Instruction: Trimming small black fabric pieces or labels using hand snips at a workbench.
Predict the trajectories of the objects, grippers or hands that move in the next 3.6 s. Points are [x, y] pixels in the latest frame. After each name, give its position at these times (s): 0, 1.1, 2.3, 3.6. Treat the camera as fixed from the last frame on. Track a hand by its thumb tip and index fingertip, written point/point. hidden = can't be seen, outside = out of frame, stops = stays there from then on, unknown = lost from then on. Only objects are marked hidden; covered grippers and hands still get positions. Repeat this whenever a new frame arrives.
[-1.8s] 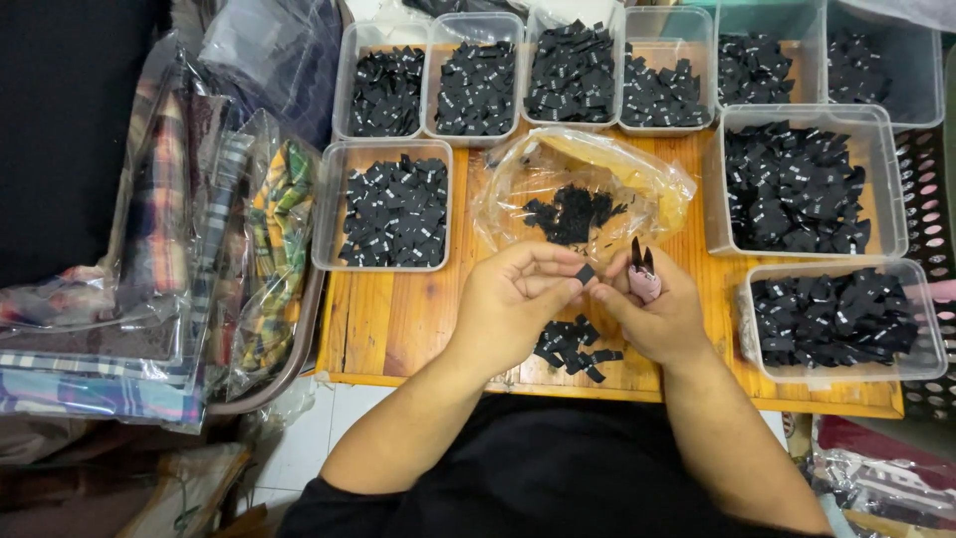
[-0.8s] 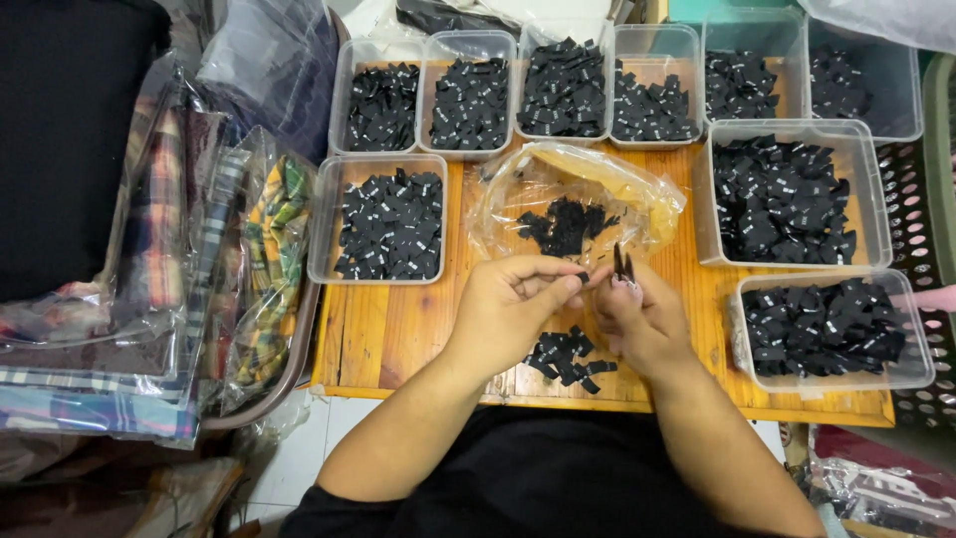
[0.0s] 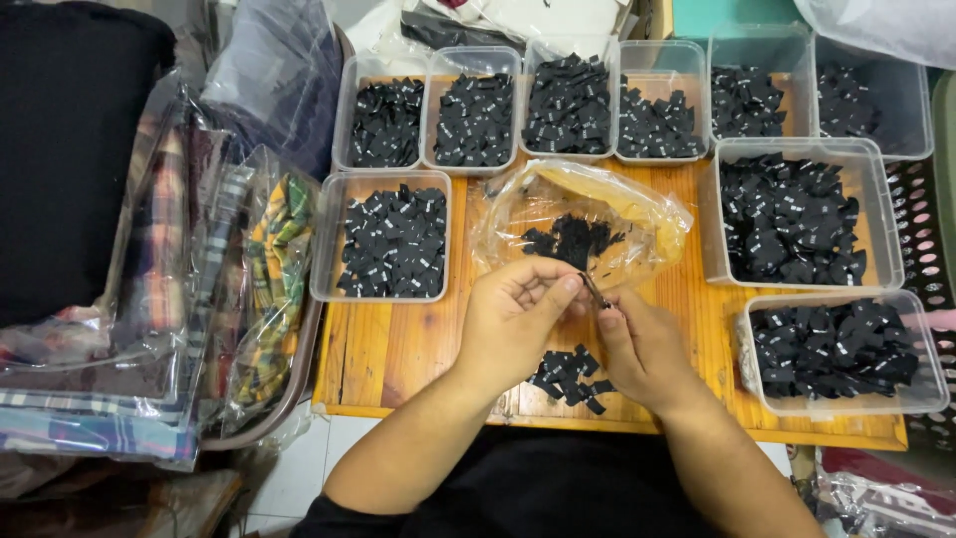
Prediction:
right hand: [608, 311]/[594, 318] [601, 300]/[588, 328] stops

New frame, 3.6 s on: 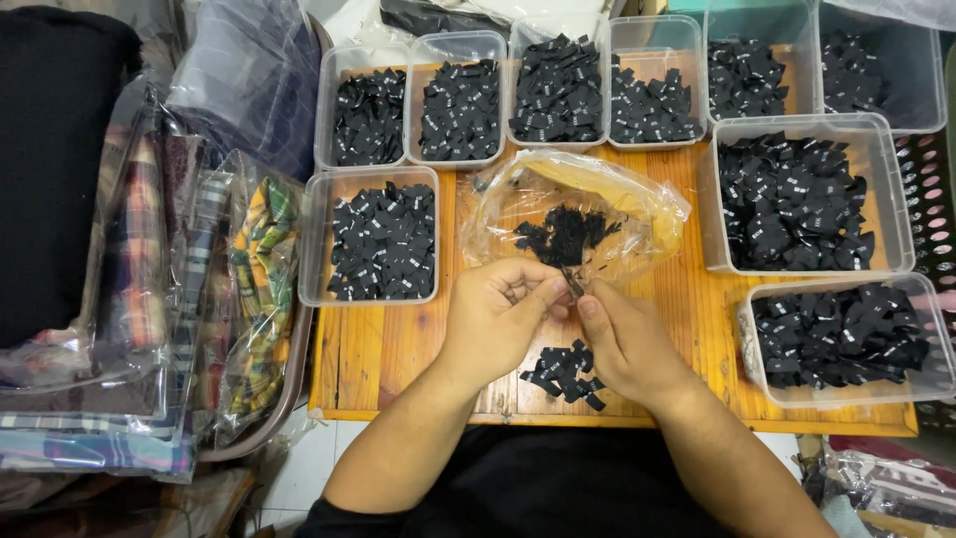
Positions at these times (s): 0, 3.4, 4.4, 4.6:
black hand snips with pink wrap: [581, 294] [814, 412] [611, 336] [612, 332]
left hand: [562, 279]/[569, 280] [532, 276]/[556, 270] [619, 331]/[605, 322] [621, 326]/[607, 312]
right hand: [590, 295]/[583, 330] [703, 376]/[700, 378] [605, 340]/[589, 363] [603, 337]/[586, 360]

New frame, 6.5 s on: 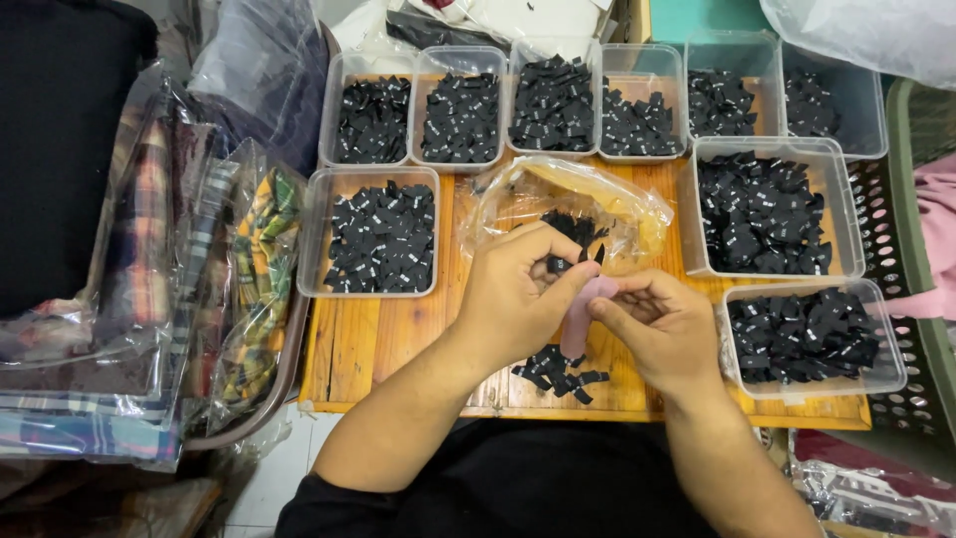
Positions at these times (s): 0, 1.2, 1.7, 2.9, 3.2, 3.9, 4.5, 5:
black hand snips with pink wrap: [589, 290] [617, 273] [651, 256] [645, 256] [638, 253] [610, 259] [604, 275] [599, 275]
small black fabric label: [557, 265] [566, 250] [583, 217] [580, 244] [579, 247] [575, 233] [584, 253] [583, 252]
left hand: [589, 261]/[580, 259] [562, 243]/[584, 235] [562, 261]/[585, 193] [567, 247]/[578, 224] [571, 250]/[580, 229] [566, 233]/[570, 227] [578, 253]/[582, 252] [578, 256]/[581, 256]
right hand: [595, 299]/[600, 286] [608, 276]/[585, 292] [609, 253]/[603, 231] [596, 262]/[596, 248] [591, 250]/[592, 243] [629, 266]/[589, 266] [606, 283]/[594, 291] [603, 280]/[587, 290]

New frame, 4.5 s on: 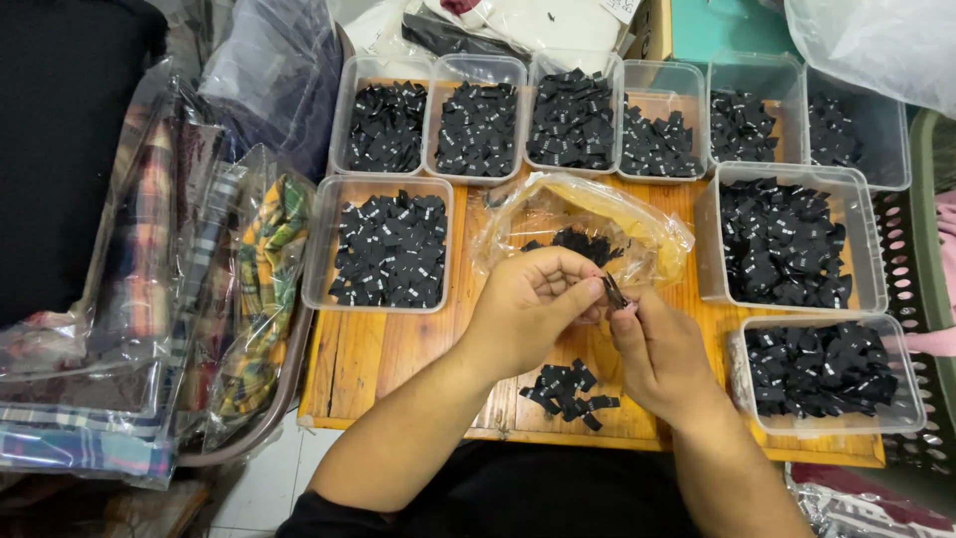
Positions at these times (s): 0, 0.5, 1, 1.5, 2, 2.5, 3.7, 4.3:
black hand snips with pink wrap: [621, 302] [616, 302] [612, 298] [607, 295] [602, 294] [595, 298] [655, 284] [680, 284]
small black fabric label: [605, 281] [605, 280] [601, 278] [597, 278] [592, 279] [584, 287] hidden hidden
left hand: [598, 280]/[603, 279] [599, 285]/[601, 284] [593, 282]/[599, 282] [593, 282]/[596, 281] [588, 283]/[591, 283] [576, 282]/[582, 283] [625, 212]/[635, 200] [651, 129]/[675, 139]
right hand: [624, 311]/[610, 317] [622, 308]/[603, 316] [623, 305]/[601, 320] [616, 302]/[601, 321] [608, 298]/[600, 323] [606, 293]/[604, 332] [663, 283]/[634, 304] [684, 289]/[662, 312]

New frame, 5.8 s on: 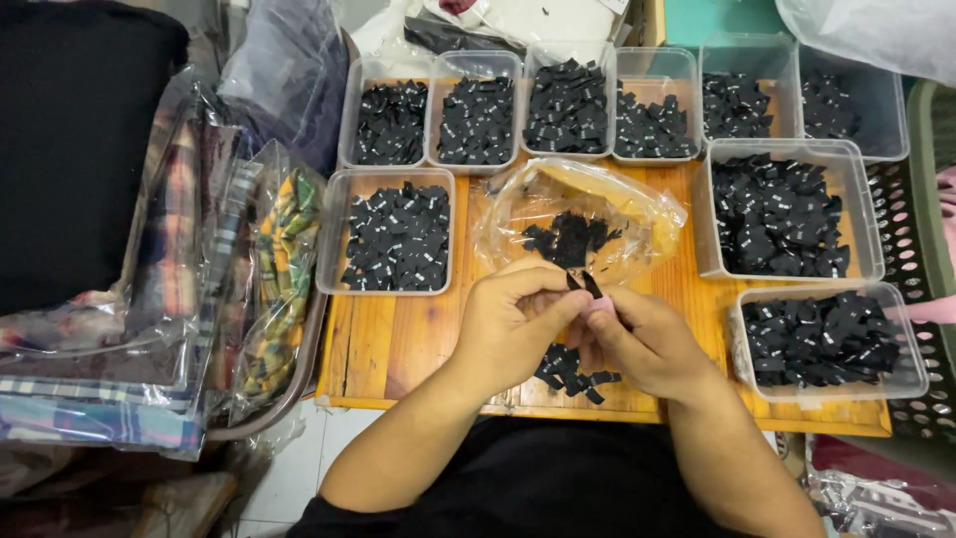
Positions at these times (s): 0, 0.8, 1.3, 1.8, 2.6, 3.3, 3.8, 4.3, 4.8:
black hand snips with pink wrap: [596, 299] [592, 303] [600, 310] [602, 323] [646, 330] [621, 314] [629, 303] [632, 293] [612, 293]
small black fabric label: hidden hidden hidden hidden hidden [540, 369] [563, 325] [594, 267] [593, 261]
left hand: [583, 300]/[584, 287] [597, 305]/[581, 281] [591, 307]/[592, 293] [599, 332]/[596, 315] [549, 351]/[557, 344] [528, 369]/[534, 365] [555, 314]/[556, 313] [588, 270]/[594, 243] [581, 261]/[588, 254]
right hand: [590, 314]/[578, 340] [596, 325]/[584, 321] [611, 319]/[594, 313] [597, 342]/[602, 332] [617, 336]/[621, 349] [627, 319]/[594, 325] [630, 310]/[609, 322] [643, 295]/[603, 311] [624, 295]/[598, 308]

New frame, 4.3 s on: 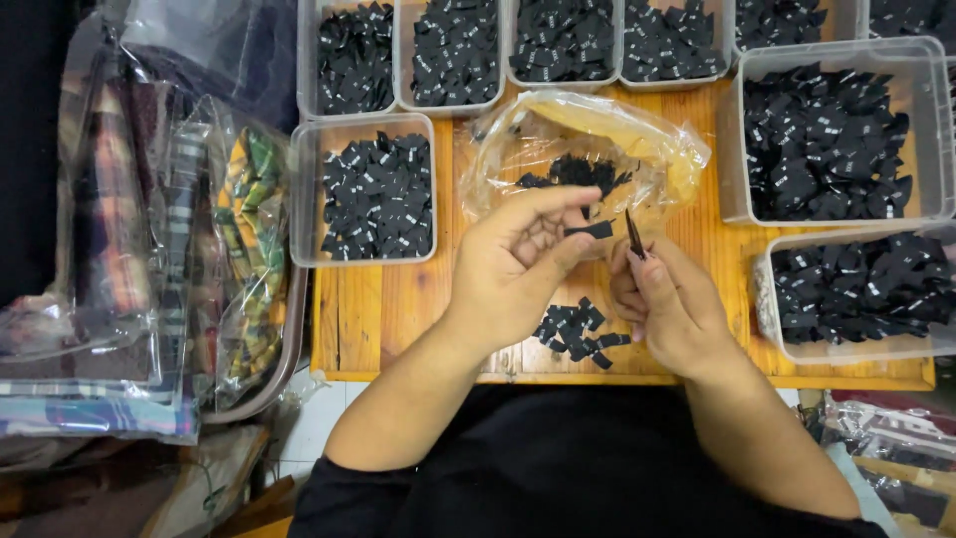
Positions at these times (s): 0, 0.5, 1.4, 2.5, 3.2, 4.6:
black hand snips with pink wrap: [641, 253] [618, 252] [612, 252] [618, 236] [624, 225] [629, 235]
small black fabric label: [592, 230] [592, 220] [591, 229] [579, 214] [549, 218] [575, 207]
left hand: [585, 234]/[591, 200] [577, 221]/[586, 212] [584, 232]/[588, 220] [571, 219]/[577, 208] [568, 218]/[563, 204] [567, 210]/[576, 192]
right hand: [653, 255]/[607, 273] [630, 255]/[602, 267] [620, 258]/[601, 264] [637, 234]/[609, 273] [632, 235]/[625, 205] [644, 240]/[612, 214]

